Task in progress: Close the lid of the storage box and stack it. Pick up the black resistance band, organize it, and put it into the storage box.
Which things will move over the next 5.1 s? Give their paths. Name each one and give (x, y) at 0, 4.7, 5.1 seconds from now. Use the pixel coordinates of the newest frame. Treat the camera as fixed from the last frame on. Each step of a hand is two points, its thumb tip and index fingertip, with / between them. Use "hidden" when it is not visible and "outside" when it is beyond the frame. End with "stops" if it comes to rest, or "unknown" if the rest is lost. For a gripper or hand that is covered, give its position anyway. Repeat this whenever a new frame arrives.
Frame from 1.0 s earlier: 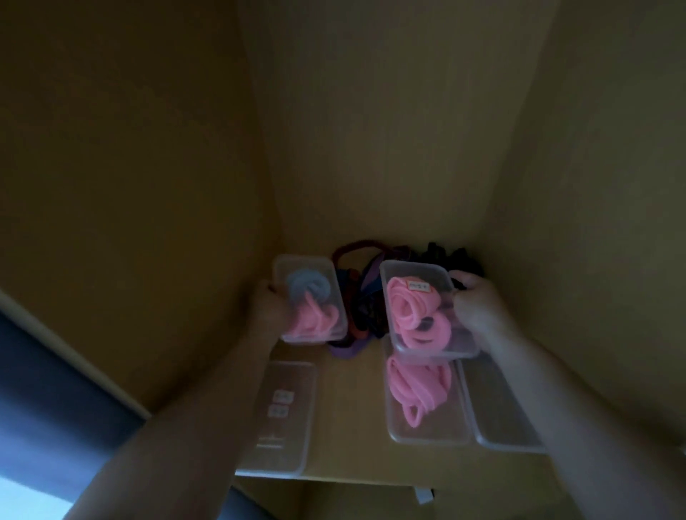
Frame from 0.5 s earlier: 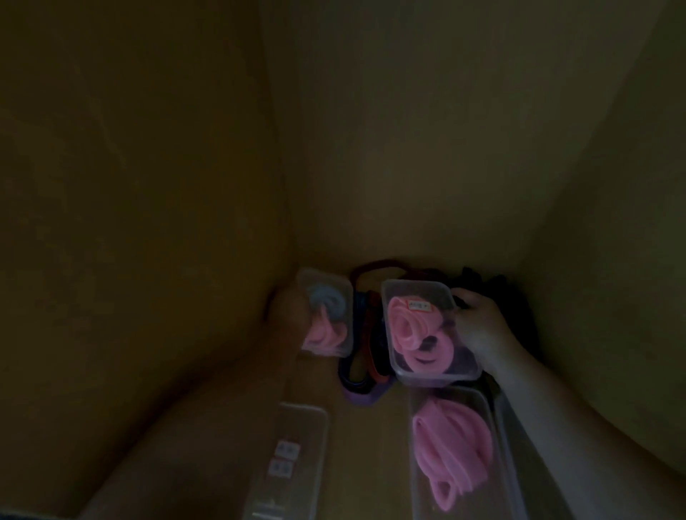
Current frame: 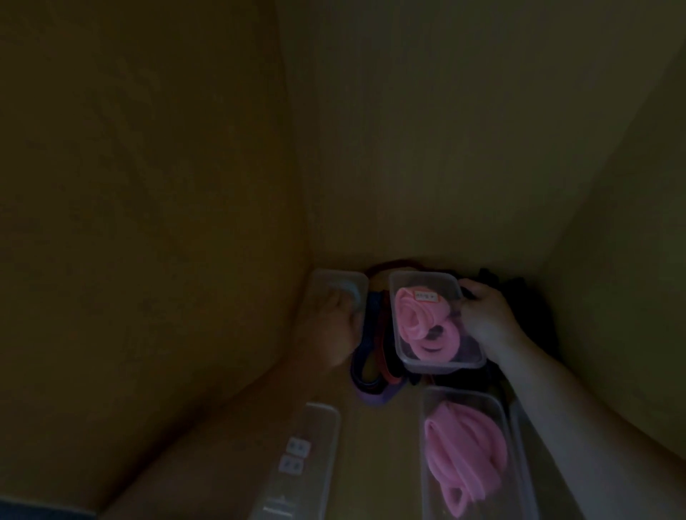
clear box with pink and blue bands: (339, 300) (327, 323) (327, 323)
clear box with coiled pink bands and label: (435, 322) (323, 299) (323, 299)
empty clear plastic box: (541, 466) (541, 466) (554, 456)
left hand: (367, 308)/(352, 303) (352, 360)/(350, 348) (461, 474)/(474, 491)
right hand: (452, 302)/(442, 291) (436, 290)/(424, 299) (554, 442)/(542, 430)

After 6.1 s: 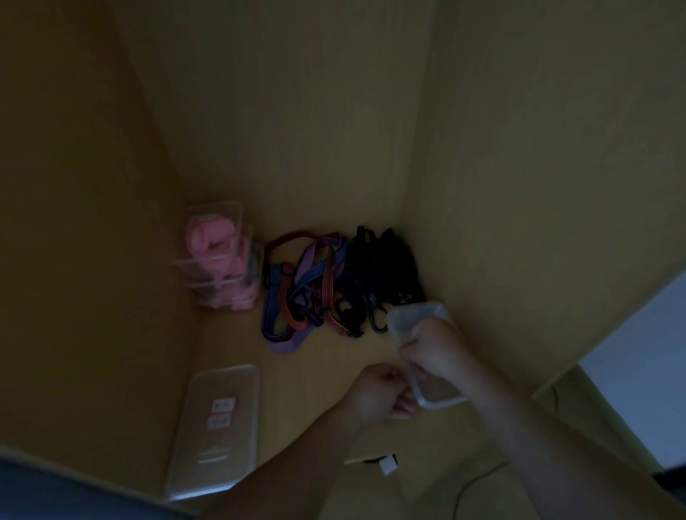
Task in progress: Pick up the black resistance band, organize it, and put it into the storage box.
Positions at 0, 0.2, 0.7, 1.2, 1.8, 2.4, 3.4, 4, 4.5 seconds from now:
empty clear plastic box: (429, 354) (428, 341) (392, 331) (298, 382) (307, 382) (281, 395) (305, 326) stops
empty clear plastic box: hidden (416, 367) (416, 367) (416, 367) (416, 367) (407, 352) (434, 318) stops
black resistance band with hook: (379, 273) (379, 273) (379, 273) (379, 273) (379, 273) (379, 273) (373, 267) (349, 162) (336, 158)
left hand: (408, 373)/(416, 387) (410, 372)/(416, 391) (371, 364)/(386, 346) (299, 402)/(299, 373) (300, 394)/(281, 373) (281, 379)/(278, 353) (308, 288)/(311, 274) (338, 134)/(330, 118) (317, 104)/(299, 101)
right hand: (408, 354)/(412, 366) (406, 339)/(414, 352) (358, 319)/(371, 332) (290, 344)/(304, 369) (329, 327)/(341, 331) (378, 339)/(367, 343) (346, 247)/(346, 253) (324, 106)/(328, 103) (339, 202)/(336, 182)

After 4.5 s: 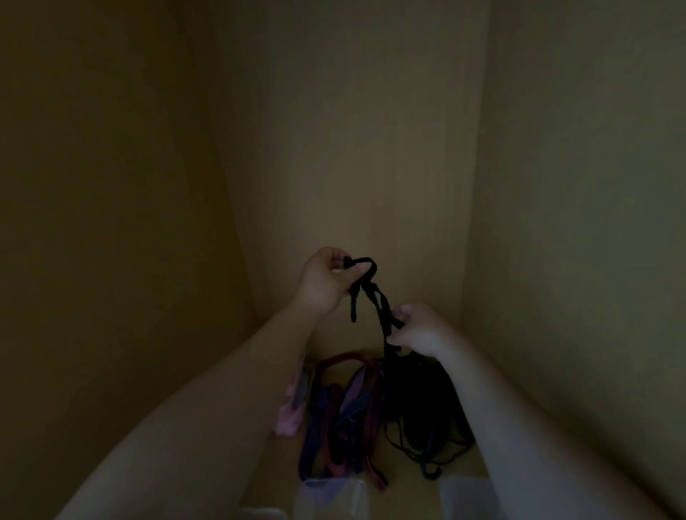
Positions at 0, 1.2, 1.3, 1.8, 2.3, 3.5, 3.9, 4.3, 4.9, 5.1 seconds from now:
black resistance band with hook: (381, 308) (366, 212) (360, 211) (350, 202) (327, 201) (333, 206) (316, 217) (325, 277) (344, 291) (346, 292)
left hand: (366, 263)/(352, 259) (289, 124)/(285, 121) (298, 156)/(300, 153) (279, 110)/(272, 97) (298, 171)/(299, 166) (298, 180)/(314, 183) (258, 182)/(271, 185) (318, 269)/(347, 241) (368, 274)/(357, 253) (366, 266)/(358, 270)
right hand: (384, 343)/(384, 321) (383, 240)/(383, 241) (368, 242)/(366, 230) (347, 217)/(352, 224) (315, 228)/(326, 233) (370, 271)/(368, 265) (383, 284)/(386, 291) (372, 256)/(365, 267) (373, 253)/(367, 262) (378, 255)/(373, 267)

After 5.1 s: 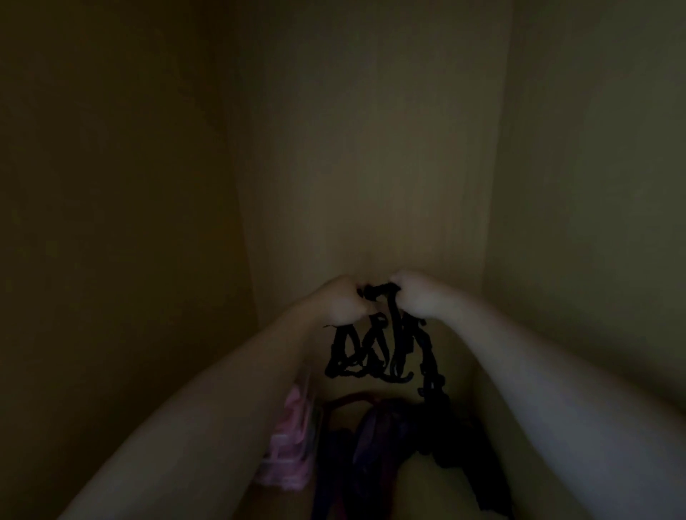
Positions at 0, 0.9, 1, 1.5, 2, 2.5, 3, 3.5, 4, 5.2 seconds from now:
black resistance band with hook: (375, 338) (396, 355) (394, 357) (363, 337) (361, 341) (359, 344) (359, 351) (334, 340) (329, 328) (364, 335)
left hand: (389, 307)/(379, 311) (403, 331)/(394, 318) (414, 335)/(397, 330) (360, 288)/(367, 300) (381, 322)/(377, 318) (380, 310)/(377, 321) (380, 320)/(375, 335) (367, 304)/(356, 298) (352, 274)/(344, 266) (349, 258)/(357, 243)
right hand: (399, 294)/(393, 308) (406, 308)/(400, 311) (399, 309)/(400, 316) (394, 335)/(394, 334) (386, 338)/(380, 313) (401, 328)/(395, 310) (400, 303)/(403, 295) (420, 337)/(409, 339) (348, 351)/(340, 330) (339, 305)/(337, 297)

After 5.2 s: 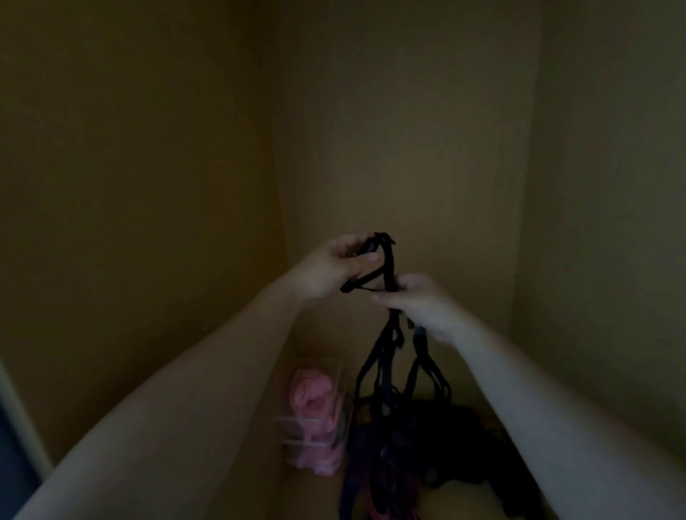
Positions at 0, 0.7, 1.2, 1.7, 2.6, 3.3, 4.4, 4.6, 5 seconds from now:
black resistance band with hook: (391, 327) (403, 316) (424, 323) (411, 293) (451, 285) (409, 284) (393, 286) (398, 288) (412, 286)
left hand: (378, 257)/(386, 243) (376, 261)/(362, 246) (381, 257)/(374, 250) (373, 219)/(370, 218) (392, 268)/(391, 280) (352, 238)/(348, 245) (350, 243)/(353, 251) (349, 249)/(348, 254) (360, 285)/(361, 287)
right hand: (368, 299)/(367, 292) (377, 284)/(379, 297) (387, 280)/(393, 254) (385, 246)/(378, 256) (400, 253)/(395, 244) (375, 284)/(373, 286) (374, 296)/(372, 299) (373, 293)/(368, 298) (381, 280)/(379, 282)

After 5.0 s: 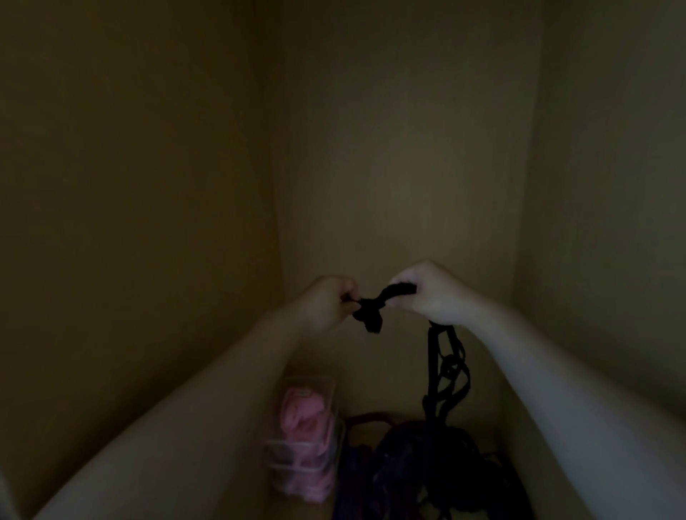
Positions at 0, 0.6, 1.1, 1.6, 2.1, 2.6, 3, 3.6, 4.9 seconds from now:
black resistance band with hook: (413, 306) (399, 291) (373, 276) (362, 276) (389, 297) (394, 273) (360, 274) (389, 293) (379, 321)
left hand: (358, 303)/(360, 305) (356, 268)/(358, 270) (360, 230)/(364, 231) (330, 231)/(330, 236) (359, 308)/(362, 310) (360, 265)/(361, 269) (330, 249)/(332, 253) (351, 291)/(350, 288) (354, 303)/(354, 307)
right hand: (382, 299)/(379, 301) (375, 302)/(372, 288) (347, 288)/(355, 266) (370, 321)/(357, 303) (395, 274)/(394, 283) (381, 286)/(379, 297) (372, 330)/(374, 330) (401, 263)/(393, 260) (404, 302)/(381, 305)

